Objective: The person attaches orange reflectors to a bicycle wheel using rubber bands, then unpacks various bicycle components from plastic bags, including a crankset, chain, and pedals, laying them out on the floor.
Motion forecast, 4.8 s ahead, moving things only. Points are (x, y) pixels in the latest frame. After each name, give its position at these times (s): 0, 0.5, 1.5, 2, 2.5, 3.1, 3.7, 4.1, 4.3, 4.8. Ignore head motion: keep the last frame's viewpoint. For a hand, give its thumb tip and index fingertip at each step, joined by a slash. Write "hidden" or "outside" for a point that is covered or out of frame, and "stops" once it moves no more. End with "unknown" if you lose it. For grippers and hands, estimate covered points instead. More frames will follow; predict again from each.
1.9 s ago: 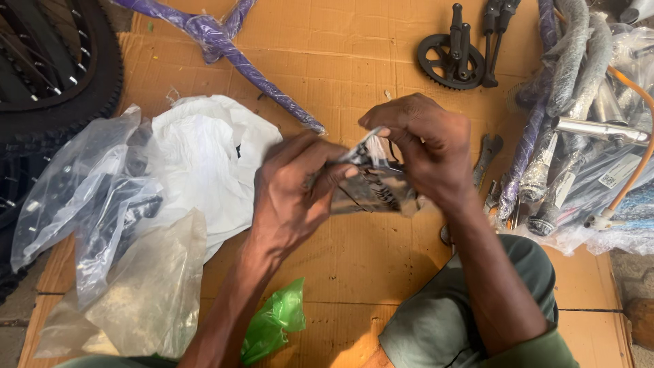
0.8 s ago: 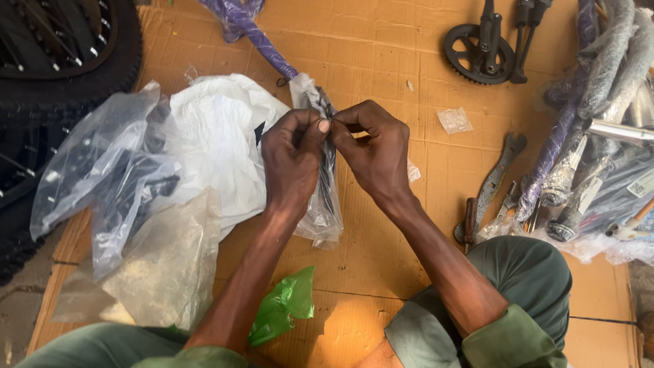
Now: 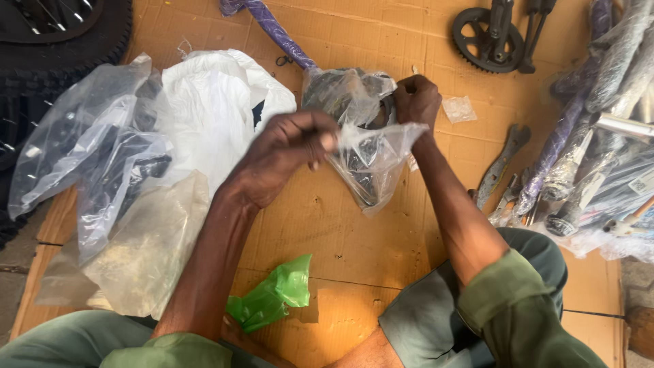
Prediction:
black crankset with chainring: (358, 123) (356, 117) (350, 119) (350, 123) (357, 129) (370, 110) (527, 48) (557, 4) outside (514, 7)
clear plastic bag with black print: (358, 133) (357, 134) (353, 138) (360, 134) (365, 140) (366, 137) (338, 104) stops
left hand: (340, 147)/(344, 148) (345, 118)/(343, 123) (350, 211)/(330, 204) (329, 152)/(325, 159) (351, 210)/(361, 203) (315, 184)/(317, 178) (255, 145)/(247, 133) (257, 148)/(248, 142) stops
right hand: (400, 87)/(403, 90) (393, 173)/(370, 156) (400, 126)/(395, 133) (392, 184)/(392, 182) (378, 193)/(373, 177) (393, 138)/(388, 137) (542, 107)/(536, 93) (578, 36)/(586, 12) (536, 29)/(534, 1) (407, 101)/(427, 54)

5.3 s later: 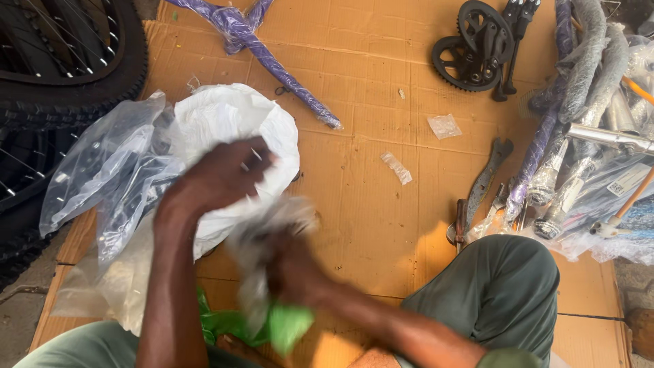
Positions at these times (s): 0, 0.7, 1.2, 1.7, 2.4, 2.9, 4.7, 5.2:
clear plastic bag with black print: (264, 250) (293, 277) stops
white woven sack: (235, 133) (229, 139) (227, 141) (230, 146) (329, 168) (306, 190) (350, 121) (330, 95)
left hand: (273, 164)/(266, 169) (267, 166)/(252, 133) (268, 163)/(255, 145) (286, 134)/(276, 142) (313, 91)/(343, 100) (311, 181)/(232, 164) (284, 74)/(276, 58) outside
right hand: (273, 287)/(271, 280) (263, 298)/(225, 292) (457, 197)/(467, 184) (487, 219)/(478, 219) (388, 164)/(352, 168) (360, 159)/(347, 170) (455, 116)/(453, 118) unknown

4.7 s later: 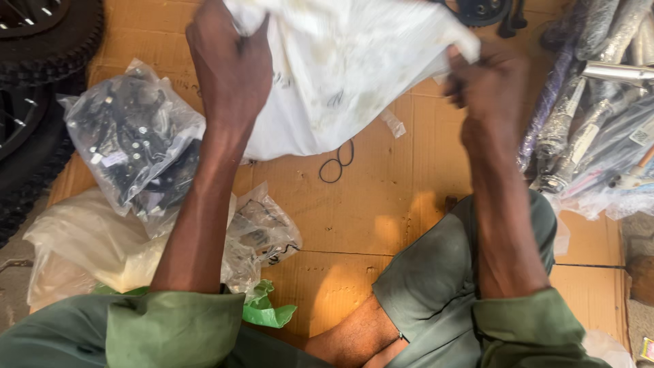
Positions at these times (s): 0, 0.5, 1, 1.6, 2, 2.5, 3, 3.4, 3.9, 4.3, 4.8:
white woven sack: (332, 66) (312, 40) (109, 4) (98, 1) stops
metal freewheel sprockets: hidden (336, 163) (336, 163) (336, 163) (329, 167) (332, 170) (354, 115) (316, 122) (333, 97) (331, 114) (326, 110)
small clear sprocket bag: hidden (335, 166) (335, 166) (335, 166) (329, 170) (333, 173) (356, 112) (319, 115) (335, 90) (334, 119) (332, 123)
left hand: (254, 14)/outside outside outside (230, 77)/(231, 75) (324, 120)/(320, 115) (320, 110)/(320, 112) (323, 60)/(324, 88) (286, 81)/(308, 87) (295, 65)/(313, 75) (311, 69)/(310, 79) (313, 87)/(327, 95)

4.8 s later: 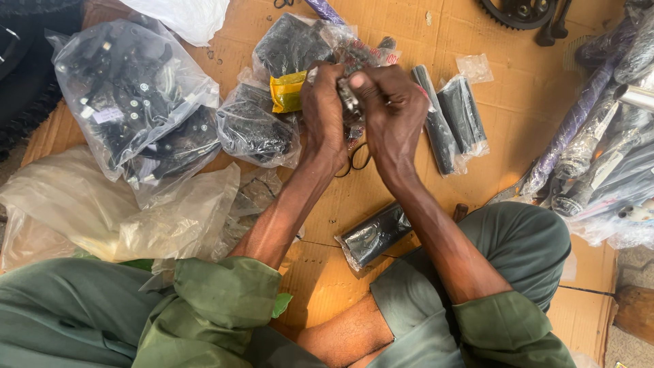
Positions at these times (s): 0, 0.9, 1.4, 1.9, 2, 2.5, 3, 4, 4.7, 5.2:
metal freewheel sprockets: (348, 97) (350, 80) (546, 43) (529, 82) (527, 78) (543, 76) stops
small clear sprocket bag: (350, 110) (346, 58) (279, 34) (289, 42) (292, 47) (257, 47) (216, 47) stops
black metal seat post: (434, 121) (434, 121) (434, 121) (434, 121) (434, 121) (444, 122) (497, 54) (456, 25) (471, 58) (480, 37)
clear plastic sleeve: (435, 124) (435, 124) (435, 124) (435, 124) (435, 124) (443, 126) (492, 58) (414, 33) (433, 67) (399, 73)
left hand: (336, 68)/(349, 80) (319, 54)/(340, 53) (224, 19)/(257, 34) (231, 18)/(258, 29) (240, 20)/(262, 27) (237, 34)/outside (317, 19)/(314, 32) (382, 59)/(366, 56) (393, 83)/(379, 118) (364, 63)/(375, 110)
right hand: (353, 80)/(355, 83) (344, 105)/(343, 91) (516, 55)/(538, 59) (518, 93)/(535, 89) (514, 93)/(532, 82) (427, 102)/(436, 82) (496, 25)/outside (404, 41)/(388, 39) (411, 51)/(400, 42) (380, 60)/(367, 50)

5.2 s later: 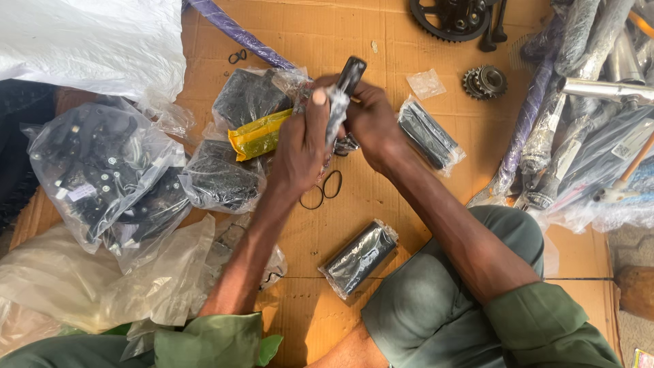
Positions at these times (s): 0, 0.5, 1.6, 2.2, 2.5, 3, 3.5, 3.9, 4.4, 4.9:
black metal seat post: (340, 97) (387, 90) (435, 67) stops
clear plastic sleeve: (335, 110) (353, 117) (175, 125) (183, 144) stops
bicycle chain: (300, 131) (300, 131) (308, 141) (319, 150) (319, 150) (301, 152) (316, 79) (331, 73) (399, 87) (479, 73)
red-printed plastic bag: (313, 133) (313, 133) (310, 135) (299, 98) (155, 66) (204, 65) stops
left hand: (316, 101)/(340, 138) (351, 129)/(336, 134) (254, 73)/(226, 71) (246, 93)/(300, 102) (110, 80)/(113, 96) (283, 87)/(274, 77) (262, 97)/(317, 89) (262, 89)/(326, 71) (357, 40)/(388, 44) (252, 50)/(261, 50)
right hand: (333, 93)/(320, 86) (436, 39)/(426, 44) (331, 102)/(336, 109) (336, 65)/(334, 57) (321, 152)/(357, 97) (320, 163)/(329, 130) (349, 47)/(377, 8) (408, 15)/outside (426, 53)/(384, 61) (454, 99)/(454, 50)

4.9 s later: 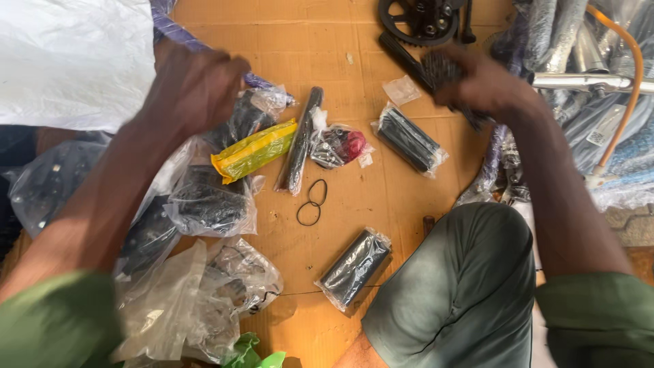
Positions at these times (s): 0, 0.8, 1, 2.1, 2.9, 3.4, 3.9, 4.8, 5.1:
bicycle chain: (450, 77) (423, 142) stops
black metal seat post: (301, 140) (301, 140) (301, 151) (295, 118) (298, 122) (296, 122) (330, 137) (416, 59) (379, 63)
clear plastic sleeve: (300, 144) (300, 144) (301, 157) (286, 121) (287, 123) (282, 123) (302, 149) (125, 80) (171, 144)
left hand: (230, 73)/(238, 72) (286, 134)/(278, 122) (284, 128)/(279, 124) (316, 134)/(296, 144) (313, 137)/(293, 151) (308, 135)/(294, 152) (338, 155)/(322, 160) (135, 97)/(143, 69) (179, 126)/(212, 118)
right hand: (432, 102)/(427, 54) (298, 117)/(315, 83) (291, 118)/(305, 80) (342, 86)/(336, 70) (340, 88)/(334, 89) (329, 91)/(330, 94) (297, 146)/(299, 142) (456, 79)/(456, 70) (405, 76)/(409, 64)

